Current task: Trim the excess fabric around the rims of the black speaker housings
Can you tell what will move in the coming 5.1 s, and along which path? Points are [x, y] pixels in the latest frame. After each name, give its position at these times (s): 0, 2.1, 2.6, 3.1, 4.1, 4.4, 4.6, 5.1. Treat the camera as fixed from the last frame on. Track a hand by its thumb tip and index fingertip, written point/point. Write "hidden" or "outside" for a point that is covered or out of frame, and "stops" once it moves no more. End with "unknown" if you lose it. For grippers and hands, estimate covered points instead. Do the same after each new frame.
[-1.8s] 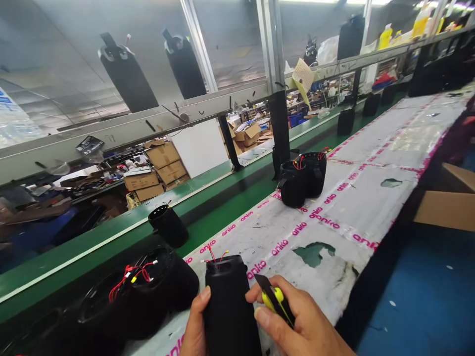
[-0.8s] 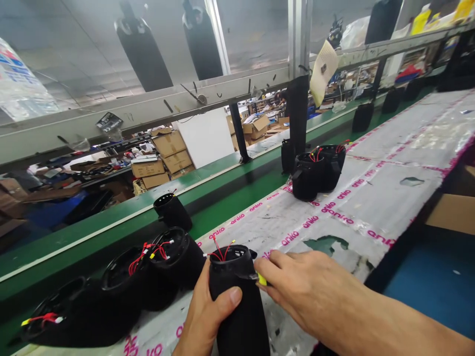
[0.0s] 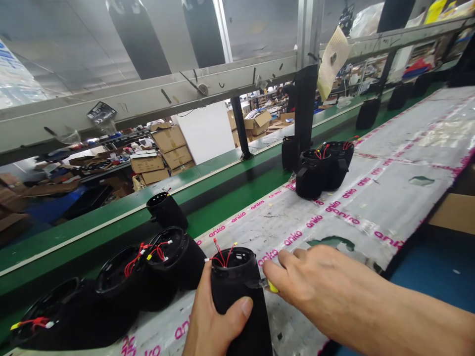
yellow and black utility knife: [272, 285] hidden hidden [186, 278] [116, 305] [154, 302] [200, 317] [230, 316]
black fabric-covered speaker housing: [240, 302] outside outside outside stops
black fabric-covered speaker housing: [134, 281] [134, 281] [134, 281] [134, 281] [123, 346] outside [171, 347] [193, 337]
left hand: [248, 293]/[226, 254] outside outside outside outside/[115, 317] outside/[151, 311] outside/[169, 301] [185, 349]/[182, 289]

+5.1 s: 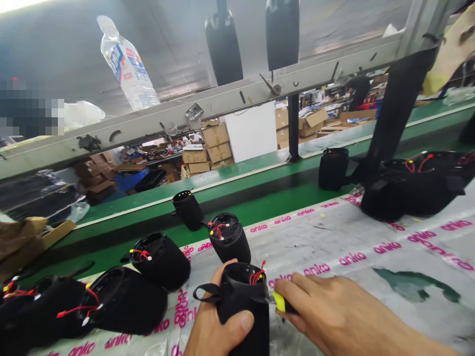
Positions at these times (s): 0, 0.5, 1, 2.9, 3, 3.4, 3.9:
yellow and black utility knife: [282, 303] [285, 304] [287, 304] hidden [320, 264] [337, 261] [455, 283]
black fabric-covered speaker housing: [244, 307] [249, 307] [250, 306] [217, 252] stops
black fabric-covered speaker housing: [189, 211] [189, 211] [189, 211] [173, 217] [178, 214] [224, 167] [432, 297]
left hand: [249, 310]/[235, 265] [257, 311]/[237, 263] [261, 312]/[238, 263] [172, 204]/[166, 203] [175, 207]/[168, 207] [213, 175]/[198, 172] [432, 298]/[350, 265]
right hand: [296, 305]/[288, 309] [298, 308]/[289, 307] [322, 311]/[298, 312] unknown

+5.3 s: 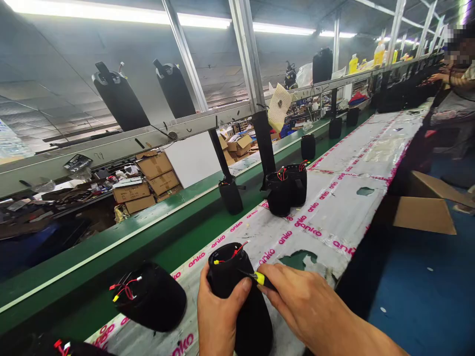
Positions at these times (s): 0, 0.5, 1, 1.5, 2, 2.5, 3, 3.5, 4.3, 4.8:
yellow and black utility knife: [262, 280] [263, 282] [264, 286] [262, 275] [261, 275] [260, 284] [261, 283] [265, 275] [262, 277] [265, 259]
left hand: [246, 273]/[221, 260] [248, 275]/[215, 262] [243, 273]/[220, 262] [234, 270]/[214, 255] [244, 279]/[216, 252] [244, 280]/[215, 256] [243, 277]/[215, 254] [244, 278]/[218, 251] [247, 282]/[222, 253] [247, 287]/[226, 249]
right hand: [266, 283]/[262, 285] [283, 292]/[270, 291] [266, 288]/[261, 285] [270, 280]/[264, 280] [287, 275]/[271, 277] [292, 298]/[274, 292] [285, 286]/[269, 288] [286, 274]/[274, 280] [285, 273]/[274, 276] [261, 274]/[253, 258]

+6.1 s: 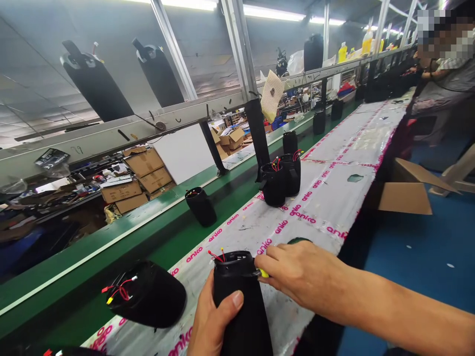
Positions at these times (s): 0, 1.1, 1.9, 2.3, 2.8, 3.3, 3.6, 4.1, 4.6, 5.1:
yellow and black utility knife: [263, 273] [273, 267] [267, 279] [269, 282] [277, 258] [271, 271] [272, 278] [272, 278] [271, 278] [280, 253]
black fabric-covered speaker housing: [241, 303] [247, 300] [245, 302] [248, 301] [245, 302] [247, 304] stops
left hand: [240, 288]/[238, 260] [250, 291]/[238, 261] [253, 293]/[234, 258] [259, 292]/[235, 261] [250, 288]/[236, 259] [242, 288]/[241, 257] [241, 292]/[242, 257] [242, 290]/[234, 258] [247, 285]/[233, 256] [244, 284]/[235, 259]
right hand: [264, 275]/[267, 274] [267, 274]/[268, 272] [269, 277]/[272, 281] [284, 281]/[277, 285] [270, 265]/[269, 264] [268, 280]/[269, 277] [269, 283]/[274, 282] [270, 279]/[274, 278] [270, 277]/[274, 276] [270, 259]/[267, 260]

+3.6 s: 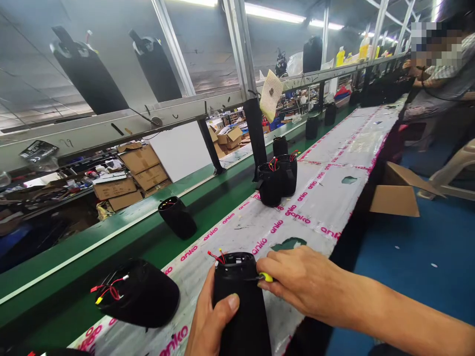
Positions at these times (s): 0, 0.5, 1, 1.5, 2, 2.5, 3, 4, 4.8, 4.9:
yellow and black utility knife: [266, 277] [266, 277] [265, 277] [274, 253] [261, 272] [260, 274] [258, 275] [252, 272] stops
black fabric-covered speaker housing: [240, 304] [241, 301] [244, 297] [242, 301] [235, 293] [232, 297] [233, 294] [234, 295] [235, 299] [234, 300]
left hand: [235, 291]/[237, 256] [236, 289]/[229, 257] [241, 284]/[228, 255] [238, 283]/[230, 258] [249, 275]/[213, 249] [249, 283]/[229, 255] [245, 280]/[215, 253] [246, 279]/[220, 249] [247, 276]/[219, 253] [248, 274]/[219, 253]
right hand: [263, 282]/[268, 281] [264, 278]/[268, 277] [264, 276]/[268, 275] [265, 259]/[262, 259] [260, 276]/[264, 278] [261, 276]/[263, 278] [267, 274]/[261, 275] [257, 273]/[259, 276] [273, 274]/[263, 280] [269, 271]/[261, 274]

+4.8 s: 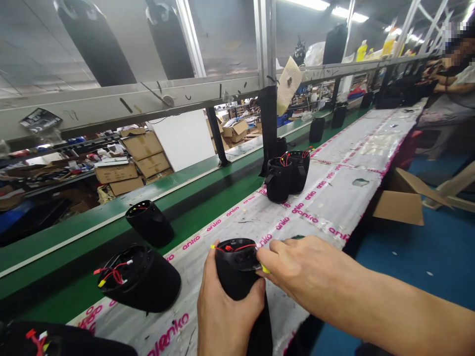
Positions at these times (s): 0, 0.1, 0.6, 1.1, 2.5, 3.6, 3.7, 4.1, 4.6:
yellow and black utility knife: [263, 268] [262, 268] [265, 268] [263, 269] [274, 273] [285, 256] [285, 257] [269, 279] [275, 283]
left hand: [256, 269]/[225, 244] [257, 268]/[225, 244] [257, 270]/[225, 243] [259, 267]/[230, 246] [262, 282]/[228, 238] [250, 274]/[230, 243] [250, 275]/[227, 243] [257, 281]/[227, 244] [257, 280]/[229, 245]
right hand: [282, 269]/[274, 275] [278, 266]/[271, 268] [288, 265]/[274, 268] [295, 269]/[276, 270] [282, 265]/[281, 271] [278, 260]/[274, 258] [278, 260]/[279, 262] [271, 276]/[278, 282] [296, 276]/[286, 282]

